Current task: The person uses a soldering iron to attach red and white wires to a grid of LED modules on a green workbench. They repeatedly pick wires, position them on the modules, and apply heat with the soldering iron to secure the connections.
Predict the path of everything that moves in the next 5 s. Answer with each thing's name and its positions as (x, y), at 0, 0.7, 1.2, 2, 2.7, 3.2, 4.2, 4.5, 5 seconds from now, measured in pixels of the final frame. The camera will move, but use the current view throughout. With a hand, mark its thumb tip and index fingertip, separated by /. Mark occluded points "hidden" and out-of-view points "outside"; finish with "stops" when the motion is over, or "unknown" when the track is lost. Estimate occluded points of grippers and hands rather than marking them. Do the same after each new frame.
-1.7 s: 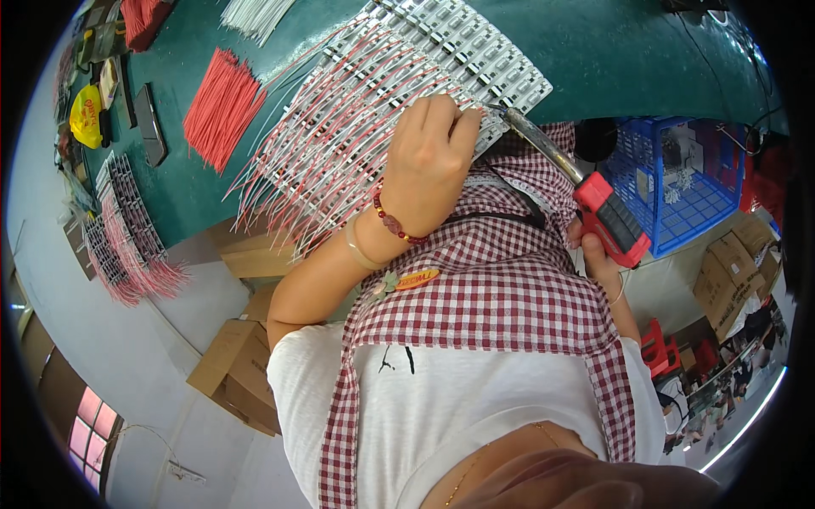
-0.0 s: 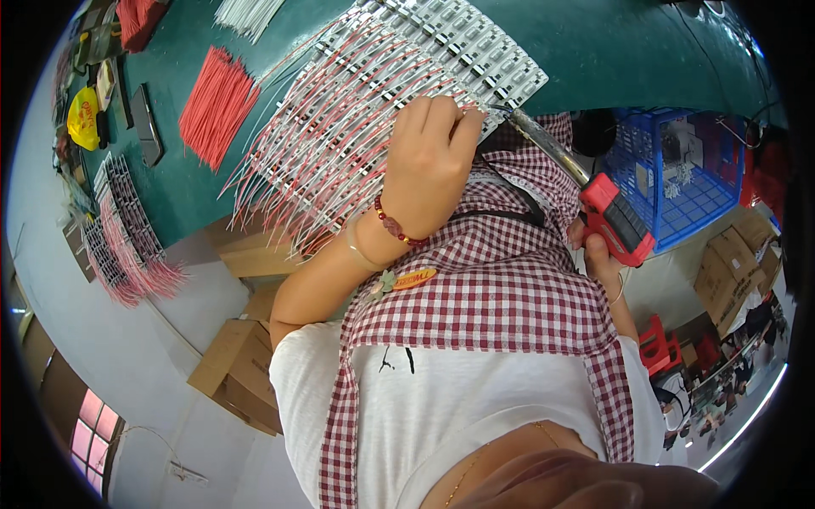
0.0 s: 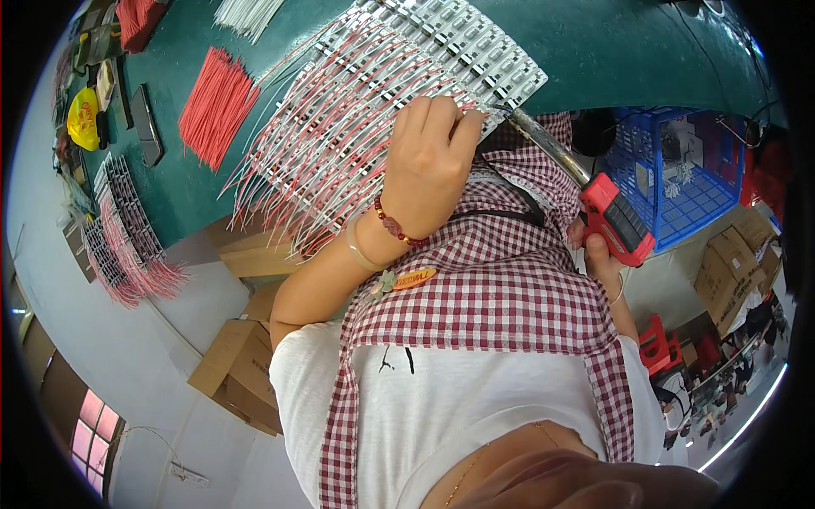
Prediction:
red soldering gun: (601, 201) (597, 203) (603, 206) (592, 208) (610, 212) (621, 197) (642, 128) (655, 99) (704, 87)
LED module panel with red and white wires: (385, 106) (385, 106) (385, 106) (385, 106) (385, 106) (385, 106) (385, 106) (388, 97) (175, 101)
left hand: (464, 129)/(480, 116) (467, 126)/(479, 116) (467, 124)/(475, 116) (479, 123)/(475, 119) (479, 123)/(474, 121) (443, 127)/(432, 113) (218, 74)/(203, 76) (413, 159)/(402, 100) (137, 194)/(117, 141)
right hand: (587, 236)/(577, 223) (574, 239)/(572, 225) (580, 245)/(575, 227) (572, 239)/(571, 228) (591, 249)/(578, 225) (610, 235)/(584, 221) (638, 171)/(614, 128) (661, 136)/(622, 104) (700, 112)/(662, 74)

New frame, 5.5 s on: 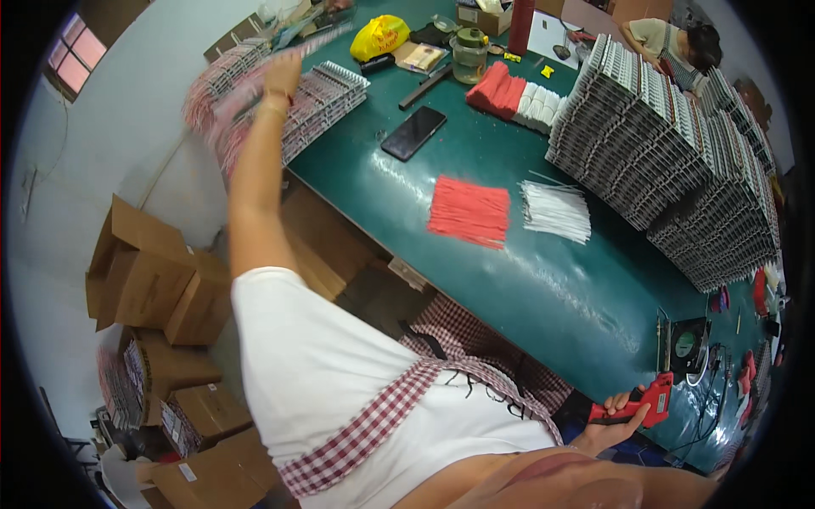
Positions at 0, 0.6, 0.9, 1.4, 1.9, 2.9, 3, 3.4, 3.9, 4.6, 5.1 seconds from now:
red soldering gun: (657, 394) (657, 392) (648, 431) (667, 417) (650, 408) (655, 399) (655, 399) (651, 395) (650, 393) (647, 393) (652, 387)
LED module panel with red and white wires: (274, 70) (304, 102) stops
LED module panel: hidden hidden (668, 103) (619, 260) (574, 319) stops
small bunch of white wires: hidden hidden hidden hidden hidden (564, 187) (566, 187) (559, 220) (561, 179) (562, 222) (563, 236)
left hand: (301, 63)/(301, 57) (554, 78)/(560, 57) (617, 86)/(619, 79) (522, 243)/(525, 241) (527, 365)/(554, 353) (559, 184)/(558, 183) (562, 180)/(562, 180) (564, 216)/(571, 219) (558, 186)/(550, 178) (572, 218)/(575, 221) (570, 226)/(576, 226)
right hand: (651, 407)/(645, 387) (647, 407)/(641, 383) (637, 442)/(636, 419) (657, 429)/(655, 406) (643, 420)/(639, 400) (650, 410)/(643, 390) (650, 411)/(644, 391) (646, 408)/(638, 388) stops

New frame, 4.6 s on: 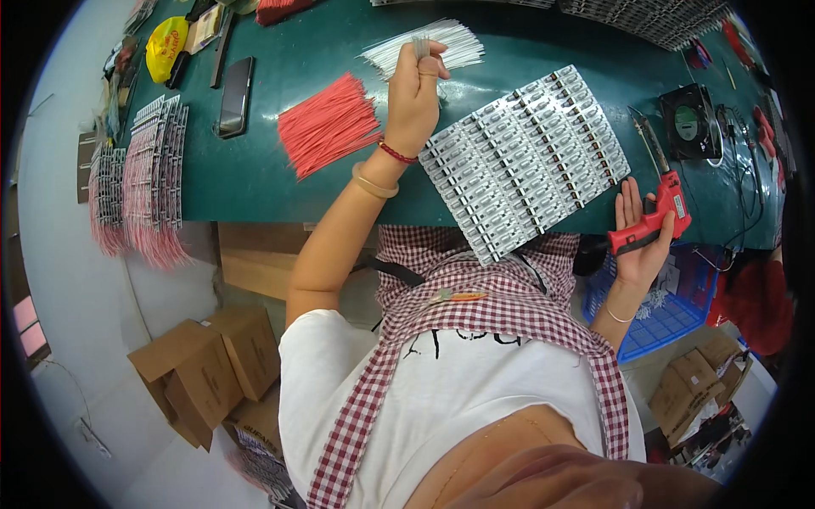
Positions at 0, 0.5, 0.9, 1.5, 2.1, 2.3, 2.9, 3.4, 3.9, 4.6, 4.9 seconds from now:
red soldering gun: (670, 197) (673, 189) (675, 182) (541, 196) (526, 209) (533, 206) (537, 217) (541, 220) stops
small bunch of white wires: (425, 64) (430, 82) (387, 193) (376, 188) (378, 188) (379, 188) (387, 193) (391, 194) (394, 193) (394, 190) (399, 195)
left hand: (432, 53)/(442, 51) (429, 66)/(441, 59) (401, 192)/(403, 184) (397, 182)/(411, 160) (402, 179)/(415, 160) (405, 179)/(416, 160) (414, 187)/(426, 168) (418, 186)/(430, 166) (419, 185)/(431, 166) (422, 184)/(433, 167) (426, 192)/(439, 173)

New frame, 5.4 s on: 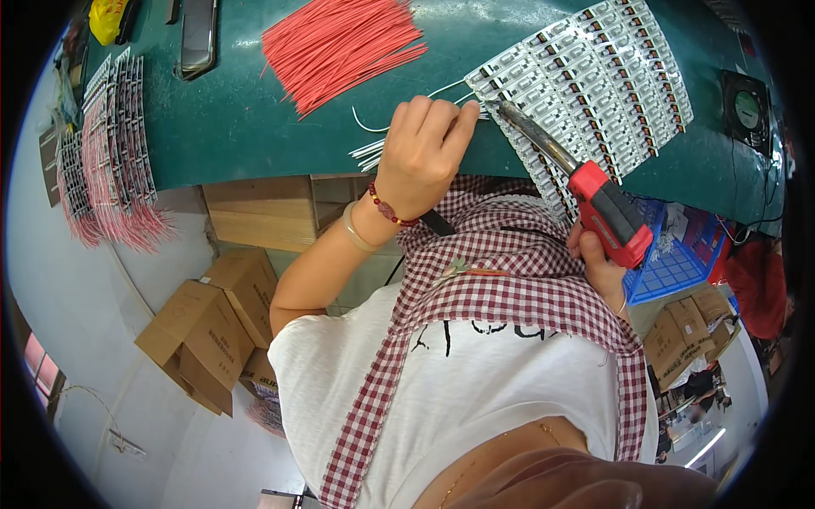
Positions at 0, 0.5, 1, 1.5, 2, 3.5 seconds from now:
red soldering gun: (592, 190) (607, 199) (600, 205) (605, 211) stops
small bunch of white wires: (418, 135) (416, 134) (425, 144) (432, 152) (429, 151) (429, 171)
left hand: (453, 128)/(472, 105) (458, 130)/(477, 109) (461, 133)/(481, 114) (464, 147)/(488, 126) (462, 145)/(481, 126) (455, 162)/(475, 145)
right hand: (575, 232)/(570, 230) (584, 245)/(577, 233) (575, 247)/(574, 236) (585, 253)/(578, 249) (574, 253)/(574, 237) (588, 255)/(577, 254)

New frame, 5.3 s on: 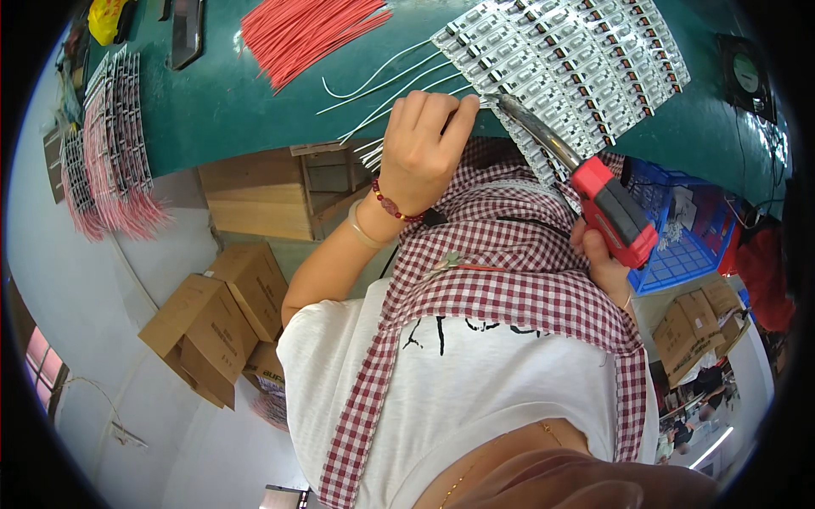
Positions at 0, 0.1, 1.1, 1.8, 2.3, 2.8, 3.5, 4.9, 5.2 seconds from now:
red soldering gun: (596, 186) (595, 186) (608, 199) (599, 203) (613, 208) (603, 211) (598, 208) (709, 154) (696, 164)
small bunch of white wires: (420, 131) (419, 131) (428, 142) (428, 143) (423, 139) (430, 145) (431, 146) (545, 191) (426, 136)
left hand: (456, 119)/(474, 100) (456, 120)/(474, 101) (461, 134)/(481, 115) (461, 132)/(481, 116) (462, 131)/(481, 114) (467, 141)/(486, 122) (468, 138)/(487, 121) (539, 193)/(541, 193) (469, 140)/(480, 124)
right hand: (574, 239)/(573, 224) (575, 238)/(575, 218) (588, 246)/(580, 238) (582, 245)/(579, 236) (594, 256)/(580, 247) (586, 255)/(580, 244) (575, 247)/(579, 237) (712, 176)/(682, 141) (690, 200)/(655, 155)

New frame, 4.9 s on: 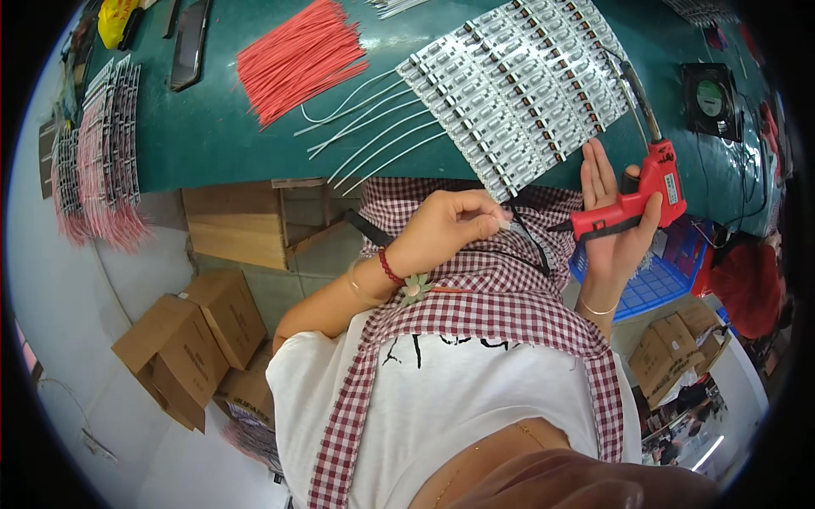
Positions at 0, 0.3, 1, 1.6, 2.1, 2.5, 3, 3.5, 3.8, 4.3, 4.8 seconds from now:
red soldering gun: (657, 176) (643, 186) (571, 224) (575, 228) (568, 236) (567, 237) (574, 236) (579, 234) (581, 238) (576, 245) (579, 251)
small bunch of white wires: (504, 224) (399, 174) (406, 173) (403, 171) (410, 177) (409, 177) (409, 177) (408, 178) (403, 177) (414, 185) (417, 189)
left hand: (499, 226)/(501, 225) (436, 178)/(446, 164) (434, 163)/(453, 145) (437, 159)/(452, 144) (441, 169)/(458, 152) unknown
right hand: (661, 194)/(631, 168) (639, 217)/(605, 183) (547, 260)/(546, 257) (552, 270)/(548, 255) (541, 269)/(547, 260) (542, 272)/(546, 259) (547, 273)/(549, 260) (553, 274)/(551, 259) (559, 276)/(552, 267) (549, 281)/(548, 271) (555, 288)/(550, 277)

